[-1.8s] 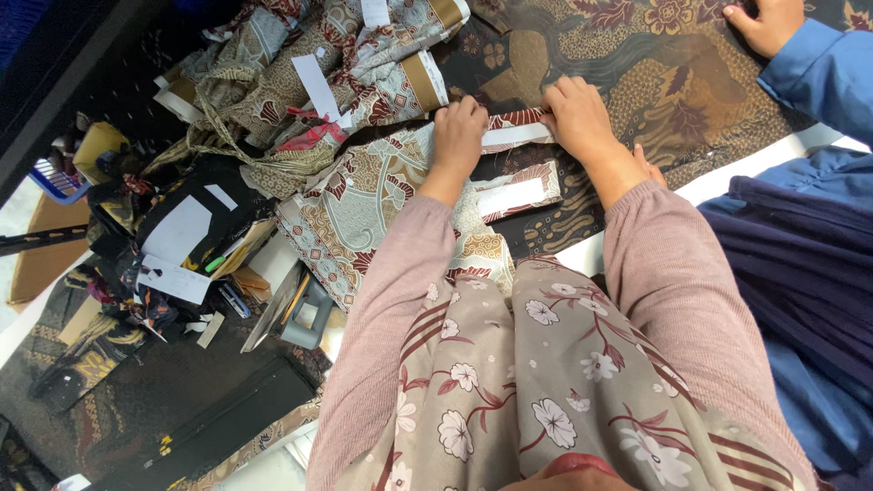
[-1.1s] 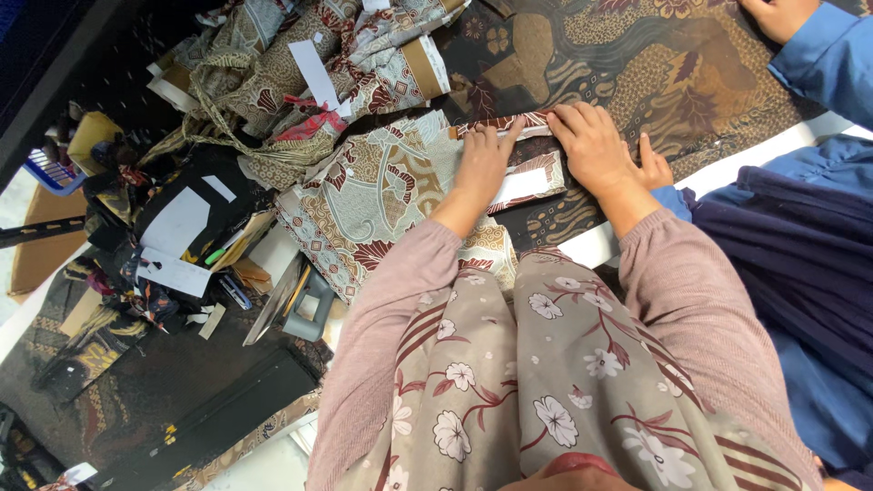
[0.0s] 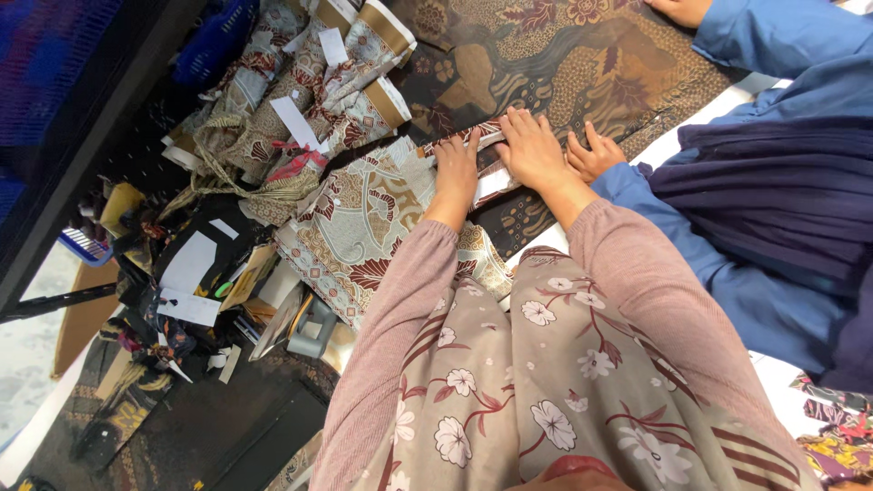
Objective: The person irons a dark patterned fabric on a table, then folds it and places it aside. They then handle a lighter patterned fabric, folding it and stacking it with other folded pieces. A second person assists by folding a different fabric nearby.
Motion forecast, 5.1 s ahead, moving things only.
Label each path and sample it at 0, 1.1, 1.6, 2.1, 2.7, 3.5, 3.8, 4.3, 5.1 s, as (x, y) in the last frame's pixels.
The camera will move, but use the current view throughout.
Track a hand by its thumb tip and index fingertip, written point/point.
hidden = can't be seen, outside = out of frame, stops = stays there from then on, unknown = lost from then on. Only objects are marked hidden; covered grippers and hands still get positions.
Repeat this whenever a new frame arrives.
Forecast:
narrow folded maroon batik strip with white lining: (483, 135) (502, 204) (550, 366) (617, 404) (585, 374) (607, 349) (624, 346) (643, 348) (657, 355)
left hand: (467, 156)/(474, 125) (475, 207)/(475, 200) (532, 361)/(532, 352) (594, 381)/(603, 347) (591, 362)/(599, 325) (615, 328)/(611, 326) (636, 313)/(631, 314) (653, 303)/(643, 307) (659, 319)/(638, 318)
right hand: (498, 148)/(499, 116) (528, 208)/(530, 190) (566, 368)/(573, 360) (661, 427)/(657, 418) (589, 410)/(588, 397) (608, 376)/(604, 372) (632, 372)/(621, 372) (657, 386)/(645, 385) (674, 400)/(661, 413)

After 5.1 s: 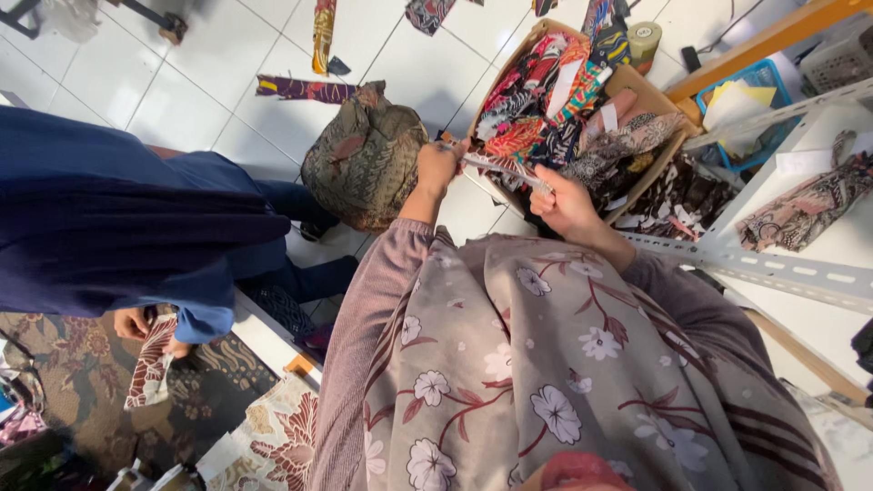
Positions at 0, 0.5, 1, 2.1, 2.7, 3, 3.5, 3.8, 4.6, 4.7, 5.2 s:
narrow folded maroon batik strip with white lining: (496, 165) (494, 185) (500, 182) (295, 209) (178, 211) (135, 210) (161, 211) (161, 201) (135, 186) (138, 154) (138, 154)
left hand: (468, 145)/(462, 162) (464, 158)/(460, 170) (468, 156)/(465, 169) (250, 225)/(242, 216) (155, 228)/(159, 229) (124, 232)/(129, 232) (147, 226)/(150, 226) (142, 216)/(149, 217) (127, 222)/(137, 220) (119, 229)/(114, 240) (173, 244)/(143, 255)
right hand: (541, 174)/(547, 193) (534, 187)/(540, 204) (539, 188)/(544, 204) (329, 190)/(348, 203) (297, 203)/(303, 213) (301, 193)/(296, 180) (288, 257)/(289, 257) (292, 253)/(293, 252) (307, 246)/(311, 240) (288, 242)/(290, 236) (143, 192)/(130, 196)

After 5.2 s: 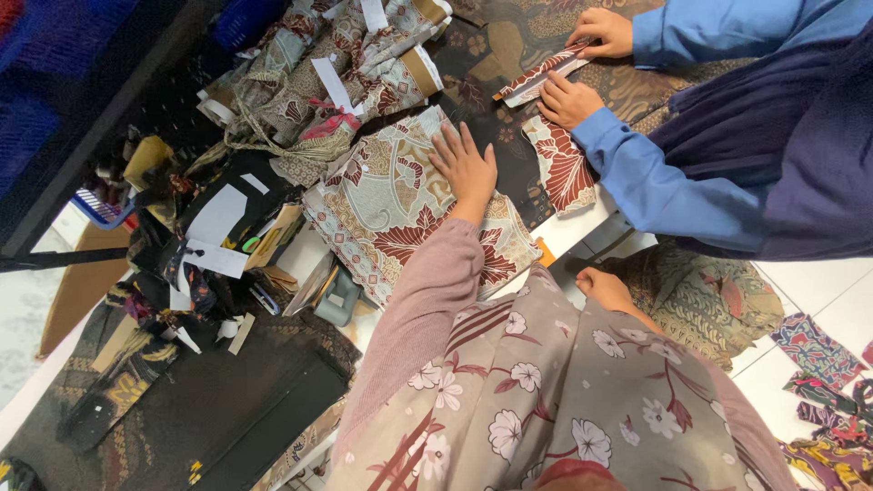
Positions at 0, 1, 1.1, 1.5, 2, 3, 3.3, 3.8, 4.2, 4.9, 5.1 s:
left hand: (489, 147)/(460, 123) (491, 153)/(461, 130) (491, 153)/(461, 130) (512, 170)/(497, 141) (461, 216)/(428, 202) (471, 226)/(440, 209) (488, 189)/(463, 168) (579, 75)/(566, 56) (581, 80)/(569, 58) (521, 247)/(511, 216) (513, 251)/(499, 222)
right hand: (546, 107)/(534, 96) (546, 114)/(536, 107) (543, 113)/(534, 106) (530, 105)/(520, 96) (520, 129)/(518, 115) (676, 368)/(685, 368) (663, 307)/(672, 304) (599, 33)/(600, 8) (607, 30)/(605, 3) (656, 258)/(660, 258) (665, 279)/(668, 282)

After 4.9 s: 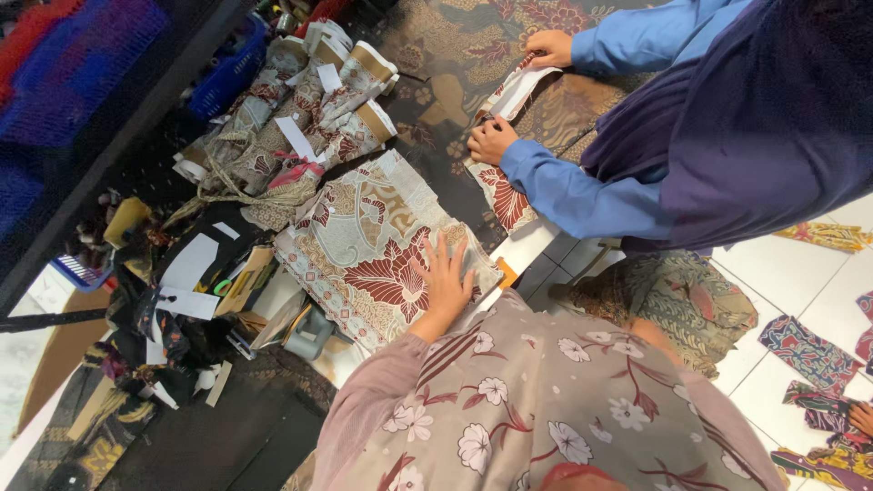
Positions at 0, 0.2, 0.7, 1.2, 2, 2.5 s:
left hand: (473, 271)/(462, 241) (466, 276)/(451, 247) (466, 280)/(453, 252) (471, 291)/(454, 264) (463, 285)/(449, 258) (446, 276)/(434, 252)
right hand: (611, 283)/(616, 283) (623, 305)/(628, 308) (604, 355)/(610, 352) (637, 374)/(645, 368) (631, 362)/(632, 363) (596, 451)/(603, 457)

